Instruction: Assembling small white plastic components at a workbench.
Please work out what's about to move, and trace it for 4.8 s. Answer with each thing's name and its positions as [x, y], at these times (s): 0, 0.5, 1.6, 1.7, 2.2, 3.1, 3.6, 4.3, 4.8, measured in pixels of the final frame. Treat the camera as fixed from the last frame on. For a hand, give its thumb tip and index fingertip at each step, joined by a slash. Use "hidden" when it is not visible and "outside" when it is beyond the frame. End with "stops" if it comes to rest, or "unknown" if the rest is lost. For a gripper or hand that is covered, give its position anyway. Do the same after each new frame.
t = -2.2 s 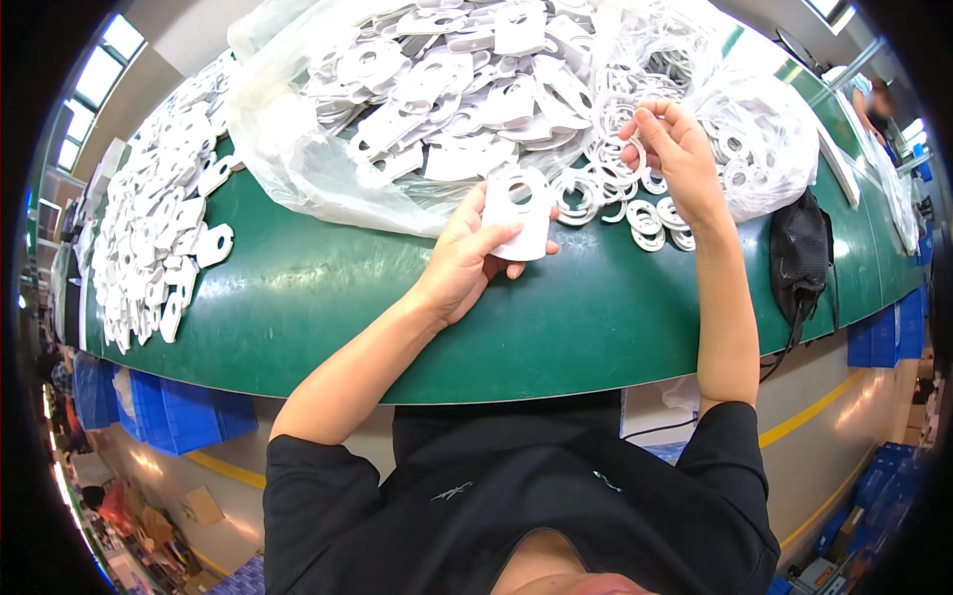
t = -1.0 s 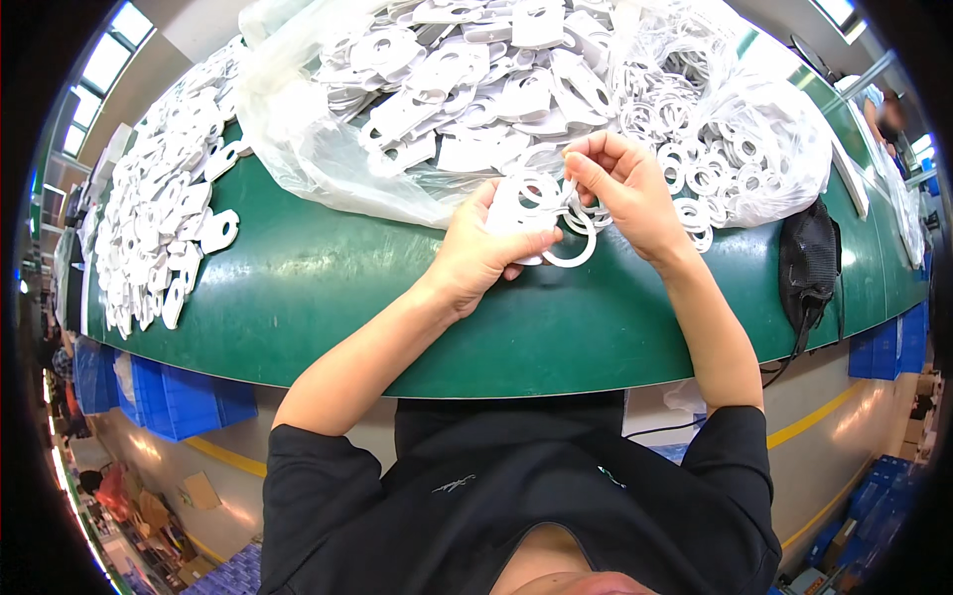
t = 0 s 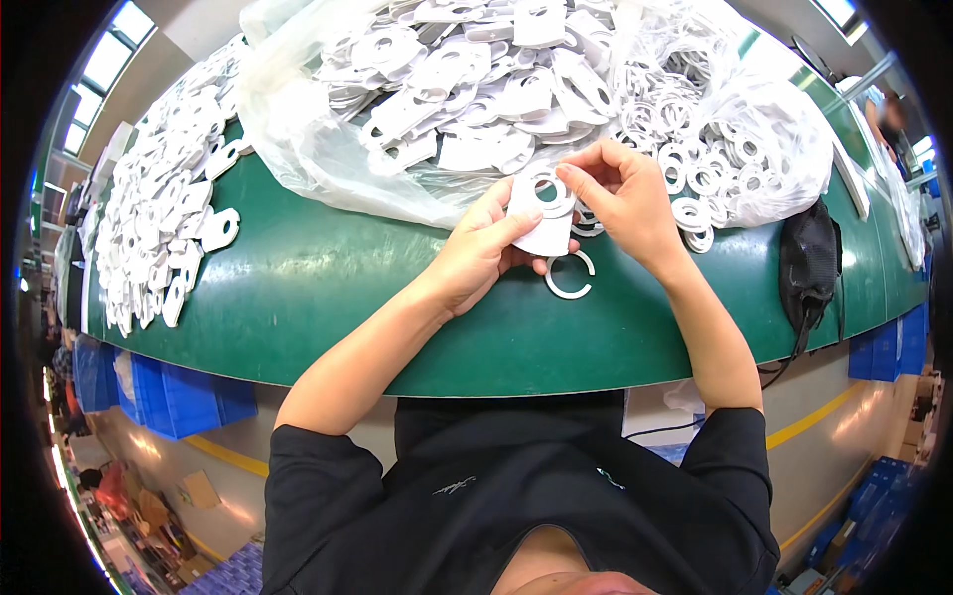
white plastic plate with hole: [541, 210] [541, 226] [563, 230] [560, 239] [557, 189] hidden hidden hidden hidden
white plastic split ring: [549, 192] [553, 211] [552, 223] [548, 228] [559, 168] hidden hidden hidden hidden
left hand: [539, 213]/[550, 180] [548, 223]/[555, 202] [540, 196]/[531, 216] [536, 198]/[524, 213] [570, 231]/[538, 190] [147, 126]/[158, 120] [249, 118]/[232, 99] [511, 181]/[491, 172] [498, 194]/[514, 145]
right hand: [562, 175]/[563, 171] [560, 182]/[552, 172] [564, 193]/[565, 200] [560, 200]/[559, 203] [581, 154]/[581, 163] [568, 163]/[561, 176] [575, 175]/[572, 170] [662, 222]/[674, 205] [663, 164]/[665, 161]

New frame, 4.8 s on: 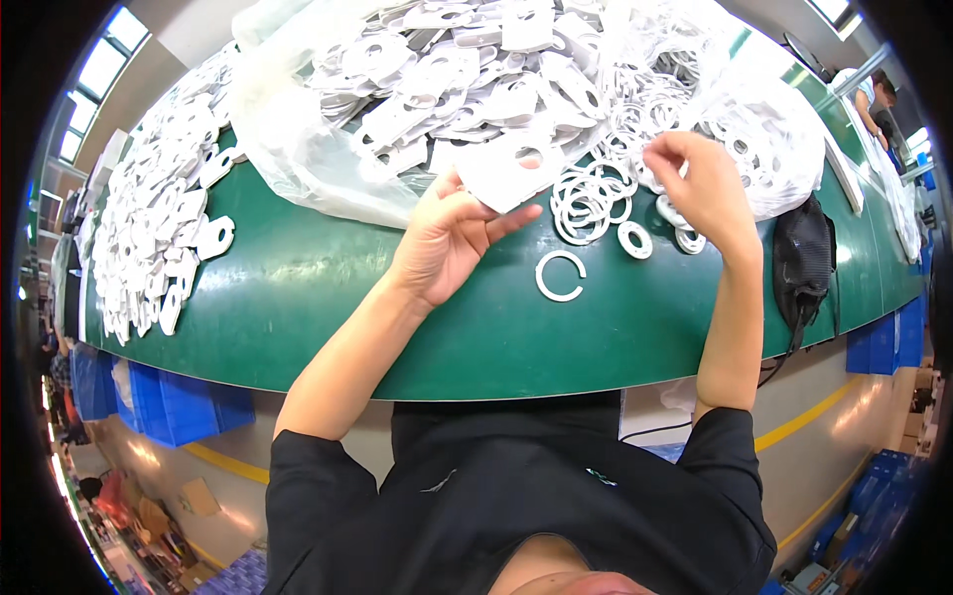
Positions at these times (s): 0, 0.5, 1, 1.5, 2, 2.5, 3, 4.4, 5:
white plastic split ring: [560, 275] [560, 275] [552, 256] [567, 169] [548, 201] [552, 212] [547, 216] [530, 227] [536, 231]
white plastic plate with hole: [509, 170] [517, 220] [485, 190] [502, 206] [535, 226] [544, 235] [530, 233] [546, 238] [551, 242]
white plastic washer: [655, 168] [525, 205] [489, 169] [503, 186] [541, 205] [552, 213] [544, 211] [531, 227] [536, 231]
left hand: [487, 198]/[503, 149] [529, 205]/[532, 188] [472, 159]/[496, 168] [507, 182]/[518, 191] [531, 231]/[544, 199] [540, 240]/[549, 201] [540, 230]/[541, 197] [516, 198]/[523, 221] [520, 205]/[518, 220]
right hand: [653, 164]/[656, 161] [541, 190]/[537, 183] [554, 239]/[552, 226] [577, 162]/[566, 142] [559, 181]/[548, 166] [553, 190]/[543, 179] [548, 186]/[535, 174] [539, 197]/[537, 197] [544, 197]/[546, 200]

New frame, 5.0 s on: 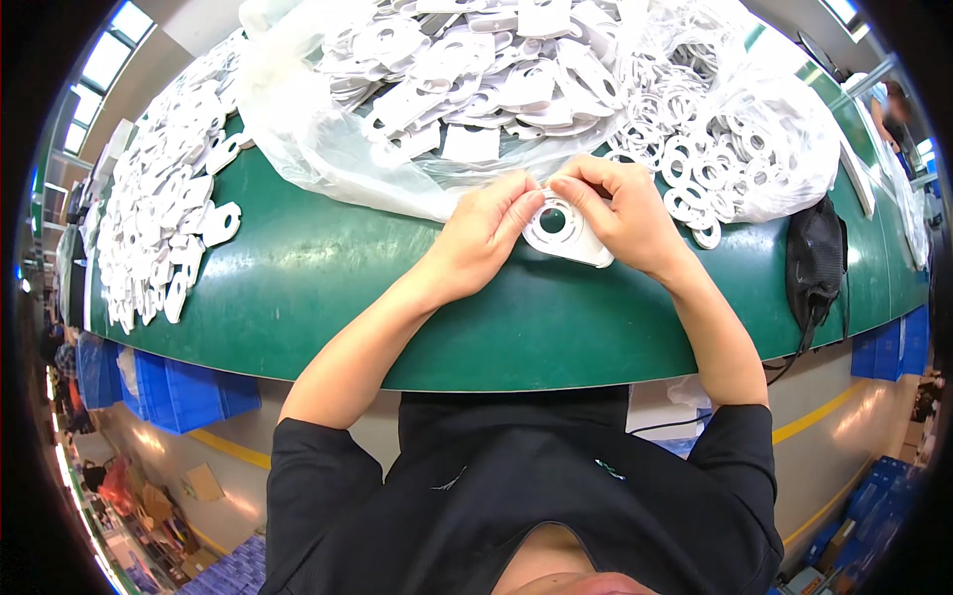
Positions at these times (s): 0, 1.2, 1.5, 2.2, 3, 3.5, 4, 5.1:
white plastic split ring: [552, 220] [556, 207] [552, 223] [523, 195] [564, 167] [571, 167] hidden hidden
white plastic plate with hole: [567, 232] [567, 215] [565, 228] [544, 202] [564, 188] [565, 188] hidden hidden
white plastic washer: [552, 220] [556, 207] [552, 222] [523, 195] [564, 167] [571, 167] hidden hidden
left hand: [537, 193]/[534, 209] [537, 192]/[529, 199] [534, 197]/[523, 207] [505, 164]/[499, 190] [545, 211]/[538, 202] [532, 195]/[522, 192] [148, 129]/[145, 147] [396, 101]/[388, 81]
right hand: [561, 186]/[563, 190] [558, 176]/[555, 175] [548, 186]/[560, 190] [546, 212]/[524, 167] [552, 178]/[555, 160] [597, 144]/[581, 160] [591, 157]/[584, 138] [657, 228]/[663, 201]

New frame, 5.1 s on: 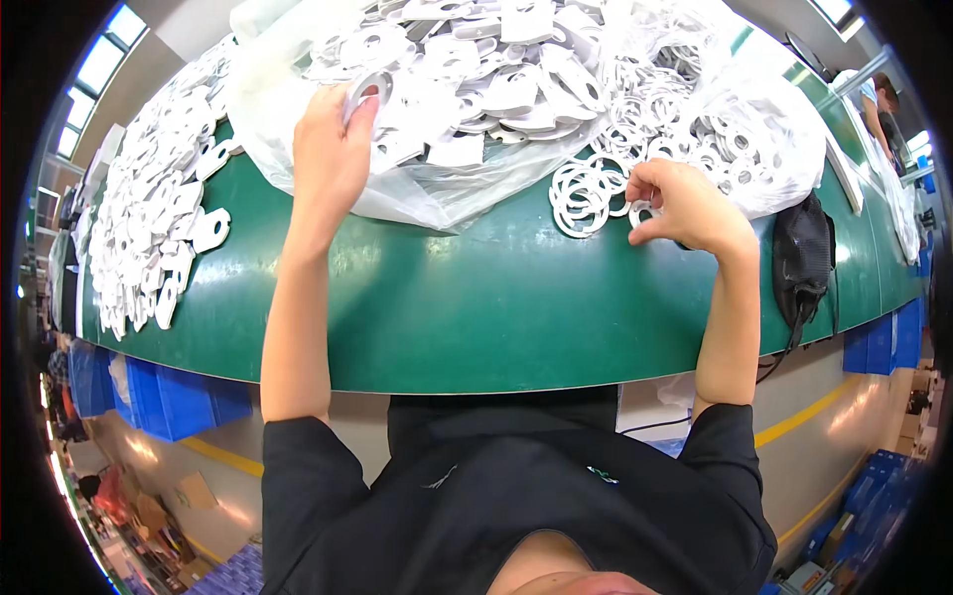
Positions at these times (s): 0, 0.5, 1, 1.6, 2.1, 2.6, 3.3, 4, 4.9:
white plastic plate with hole: [366, 98] [532, 236] [525, 225] [517, 218] [525, 212] [522, 210] [525, 218] [526, 220] [535, 216]
white plastic washer: [645, 216] [642, 196] [536, 202] [519, 196] [528, 191] [527, 188] [534, 197] [529, 199] [517, 209]
white plastic split ring: hidden hidden hidden [608, 140] [576, 126] [560, 155] [538, 196] [529, 198] [517, 211]
left hand: [379, 108]/[371, 88] [490, 170]/[559, 202] [516, 195]/[543, 196] [508, 191]/[535, 190] [517, 227]/[533, 188] [511, 223]/[531, 187] [528, 213]/[538, 190] [502, 191]/[509, 202] [509, 191]/[505, 196]
right hand: [639, 228]/[645, 202] [640, 183]/[639, 173] [575, 182]/[576, 171] [626, 132]/[627, 137] [604, 151]/[592, 134] [573, 208]/[547, 201] [555, 179]/[544, 167] [540, 172]/[533, 180] [528, 193]/[527, 192]

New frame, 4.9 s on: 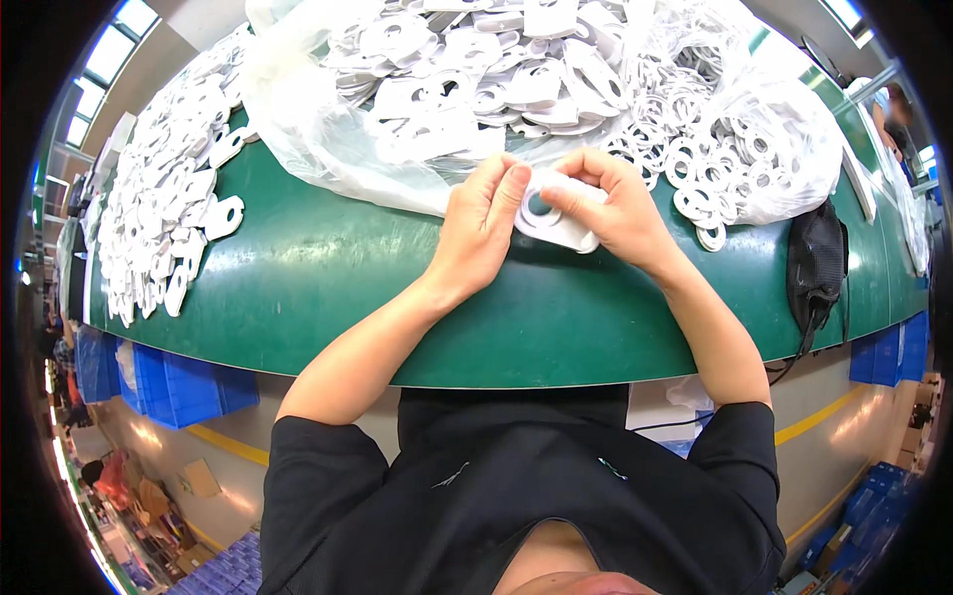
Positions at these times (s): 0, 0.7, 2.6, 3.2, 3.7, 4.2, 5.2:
white plastic washer: [541, 204] [555, 176] hidden hidden hidden hidden hidden
white plastic split ring: [541, 205] [555, 176] hidden hidden hidden hidden hidden
white plastic plate with hole: hidden hidden hidden [491, 149] [525, 205] [529, 202] [552, 228]
white plastic washer: hidden hidden [703, 193] [578, 132] [526, 163] [527, 180] [561, 206]
white plastic split ring: hidden hidden hidden hidden hidden [630, 145] [566, 207]
left hand: [533, 185]/[528, 190] [556, 206]/[559, 186] [424, 132]/[421, 93] [461, 114]/[472, 125] [503, 160]/[533, 161] [520, 177]/[549, 172] [559, 224]/[568, 197]
right hand: [552, 188]/[551, 187] [561, 161]/[572, 181] [710, 194]/[715, 175] [599, 158]/[607, 140] [544, 213]/[534, 168] [641, 136]/[646, 130] [572, 180]/[572, 169]

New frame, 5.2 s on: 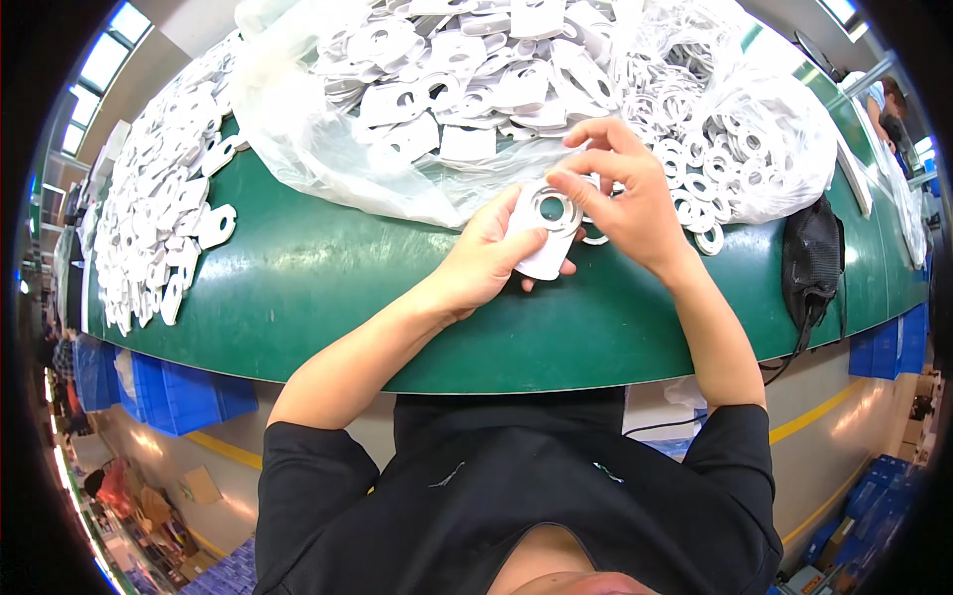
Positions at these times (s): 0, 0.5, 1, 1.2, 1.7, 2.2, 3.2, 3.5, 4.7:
white plastic plate with hole: [542, 231] [543, 253] [560, 201] [554, 217] [543, 191] [548, 193] hidden hidden hidden
white plastic washer: [551, 208] [552, 229] [545, 191] [539, 213] [535, 173] [549, 167] hidden hidden hidden
white plastic split ring: [555, 210] [553, 232] [545, 191] [539, 214] [535, 173] [549, 167] hidden hidden hidden
white plastic washer: hidden hidden hidden hidden hidden hidden hidden [672, 169] [542, 172]
left hand: [549, 227]/[558, 199] [532, 207]/[528, 219] [526, 191]/[535, 181] [520, 186]/[524, 207] [540, 199]/[520, 172] [539, 217]/[537, 182] [321, 61]/[309, 42] [428, 53]/[401, 22] [492, 154]/[548, 156]
right hand: [561, 182]/[561, 171] [550, 201]/[555, 199] [564, 159]/[554, 170] [552, 180]/[553, 177] [556, 162]/[558, 173] [567, 176]/[570, 178] [677, 147]/[685, 142] [673, 181]/[695, 164] [552, 208]/[546, 170]

